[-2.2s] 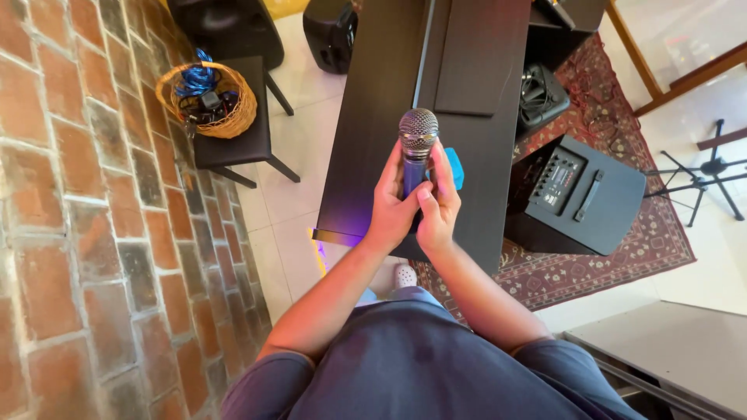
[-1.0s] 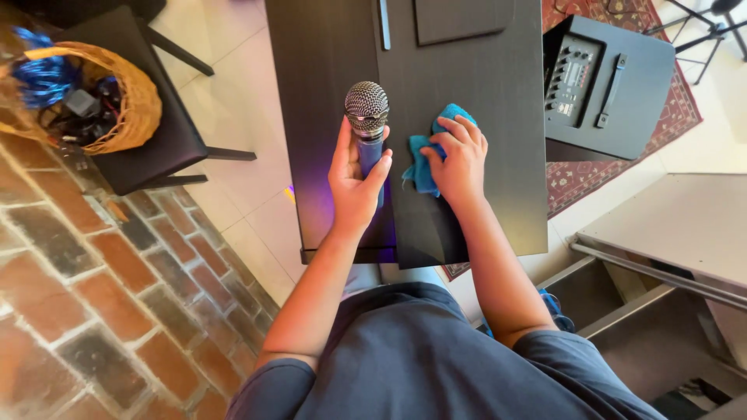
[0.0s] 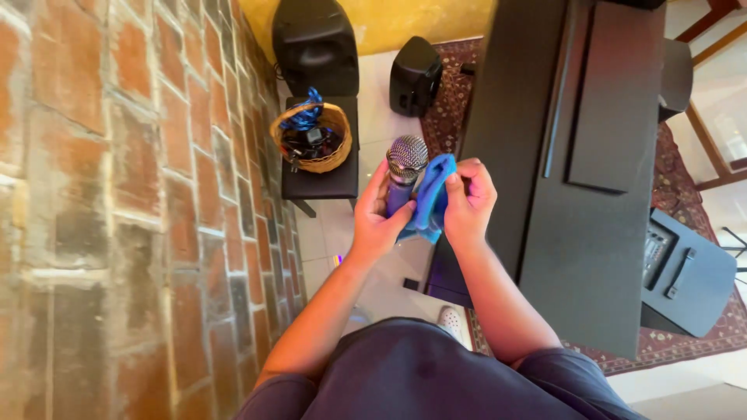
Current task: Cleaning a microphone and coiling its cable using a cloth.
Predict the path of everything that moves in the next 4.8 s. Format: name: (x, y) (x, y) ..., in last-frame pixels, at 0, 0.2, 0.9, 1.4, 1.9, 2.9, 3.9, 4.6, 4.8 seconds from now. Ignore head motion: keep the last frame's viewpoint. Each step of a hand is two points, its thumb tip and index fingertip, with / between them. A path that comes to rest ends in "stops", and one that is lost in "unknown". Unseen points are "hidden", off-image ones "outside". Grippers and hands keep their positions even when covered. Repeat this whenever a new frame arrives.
blue microphone with silver mesh head: (403, 177) (366, 158) (359, 91) (372, 22) outside (345, 12) (321, 11) (328, 9) (331, 26)
blue cleaning cloth: (432, 198) (393, 176) (370, 44) (388, 34) (362, 2) (361, 37) (341, 54) outside outside
left hand: (411, 201)/(386, 154) (375, 184)/(350, 134) (368, 113)/(358, 65) (374, 46)/(371, 5) (351, 1)/outside (363, 14)/outside outside outside outside
right hand: (450, 172)/(451, 178) (411, 153)/(409, 160) (359, 44)/(362, 27) outside (354, 6)/outside (343, 33)/(348, 19) (328, 52)/(328, 39) outside outside

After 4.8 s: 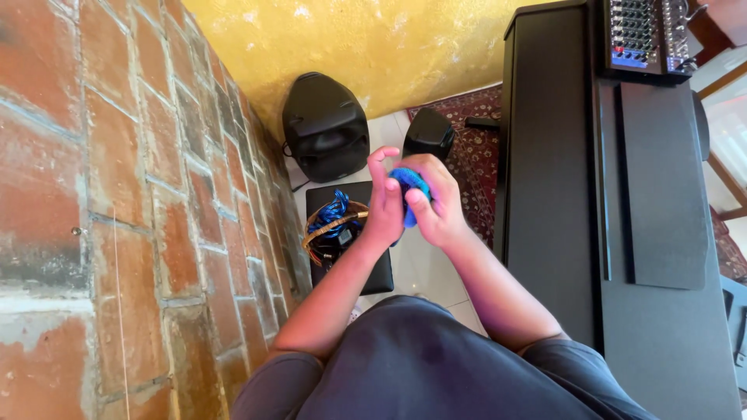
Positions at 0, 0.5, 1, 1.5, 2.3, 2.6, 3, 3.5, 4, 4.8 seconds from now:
blue microphone with silver mesh head: (400, 210) (403, 218) (397, 166) (402, 164) (385, 176) (387, 169) (389, 174) (409, 182) (411, 190) (378, 161)
blue cleaning cloth: (410, 191) (425, 190) (417, 193) (413, 196) (426, 217) (416, 176) (416, 219) (415, 209) (412, 250) (424, 212)
left hand: (393, 185)/(396, 156) (413, 188)/(421, 159) (406, 165)/(405, 142) (402, 169)/(404, 133) (391, 158)/(382, 148) (374, 152)/(378, 135) (376, 180)/(390, 140) (431, 211)/(421, 152) (432, 217)/(434, 176) (405, 160)/(401, 157)
right hand: (406, 190)/(402, 169) (418, 163)/(418, 166) (433, 157)/(425, 133) (400, 182)/(415, 159) (408, 218)/(409, 196) (418, 182)/(420, 144) (386, 203)/(402, 180) (399, 192)/(418, 172) (401, 225)/(394, 203) (422, 209)/(412, 185)

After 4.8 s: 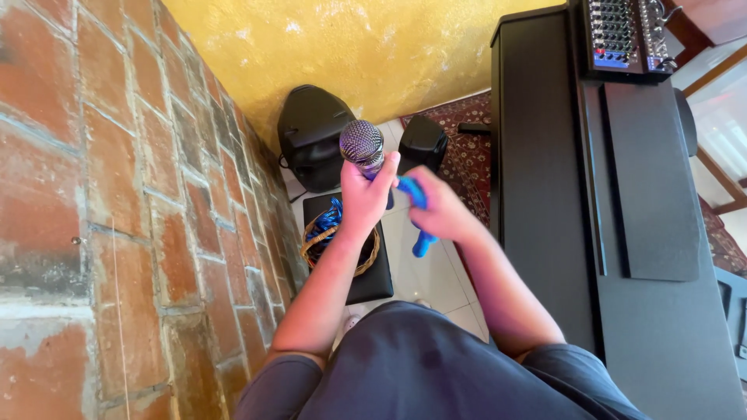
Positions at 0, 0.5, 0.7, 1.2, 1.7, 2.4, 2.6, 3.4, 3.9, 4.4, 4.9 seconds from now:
blue microphone with silver mesh head: (370, 163) (404, 215) (421, 216) (391, 169) (414, 170) (390, 167) (432, 188) (650, 262) (712, 282) (682, 272) (698, 266)
blue cleaning cloth: (418, 212) (425, 209) (440, 203) (427, 195) (418, 191) (402, 203) (430, 228) (593, 288) (635, 316) (595, 315) (628, 297)
left hand: (397, 161)/(392, 159) (412, 227)/(416, 213) (428, 235)/(429, 221) (417, 171)/(414, 160) (409, 163)/(418, 140) (375, 165)/(391, 135) (420, 196)/(432, 159) (643, 281)/(650, 242) (703, 306)/(714, 272) (681, 291)/(686, 265) (694, 290)/(700, 252)
right hand: (415, 209)/(405, 187) (405, 207)/(413, 209) (416, 191)/(415, 202) (444, 168)/(431, 155) (399, 181)/(414, 167) (398, 206)/(417, 161) (453, 185)/(450, 159) (701, 274)/(687, 254) outside (677, 301)/(690, 300) (708, 296)/(739, 285)

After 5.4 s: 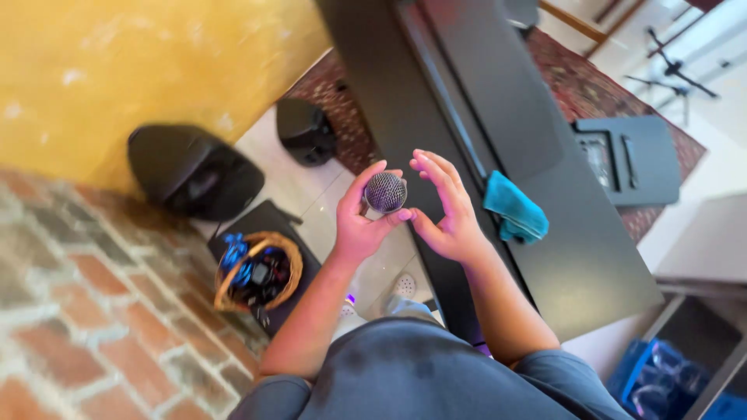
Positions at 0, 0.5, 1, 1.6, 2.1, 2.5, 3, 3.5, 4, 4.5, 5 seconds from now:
blue microphone with silver mesh head: (382, 196) (212, 288) (199, 291) (260, 269) (269, 272) (271, 275) (257, 282) stops
left hand: (408, 213)/(382, 163) (241, 309)/(197, 269) (218, 304)/(192, 267) (257, 275)/(245, 258) (265, 271)/(259, 257) (273, 273)/(264, 266) (257, 274)/(228, 259) (278, 283)/(247, 233) (352, 324)/(355, 248) (483, 368)/(495, 295) (565, 341)/(545, 273)
right hand: (410, 210)/(418, 159) (224, 306)/(184, 278) (215, 301)/(174, 283) (268, 279)/(260, 258) (277, 277)/(277, 260) (283, 273)/(279, 257) (261, 268)/(247, 245) (284, 257)/(273, 223) (376, 297)/(390, 266) (506, 349)/(533, 322) (579, 313)/(584, 286)

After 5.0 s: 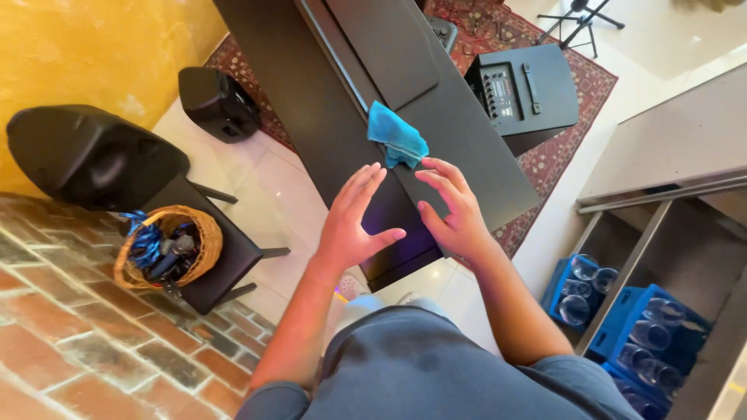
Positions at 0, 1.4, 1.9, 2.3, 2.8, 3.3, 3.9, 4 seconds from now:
left hand: (404, 231)/(380, 168) (718, 28)/outside outside outside outside outside outside outside
right hand: (423, 206)/(418, 175) outside outside outside outside outside outside outside

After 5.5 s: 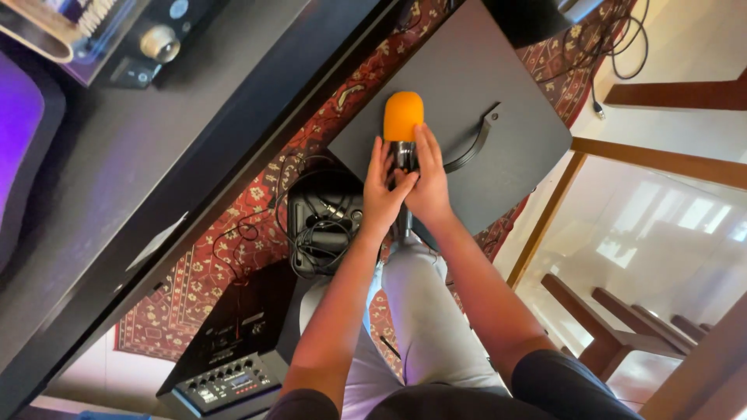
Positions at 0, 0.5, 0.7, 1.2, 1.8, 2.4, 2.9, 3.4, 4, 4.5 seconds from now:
black microphone with orange foam cover: (404, 161) (442, 207) (444, 344) outside outside outside outside outside outside outside
left hand: (414, 176)/(380, 138) (440, 233)/(413, 170) (445, 365)/(378, 267) outside outside outside outside outside outside outside
right hand: (400, 173)/(419, 126) (442, 230)/(481, 159) (444, 375)/(511, 305) unknown

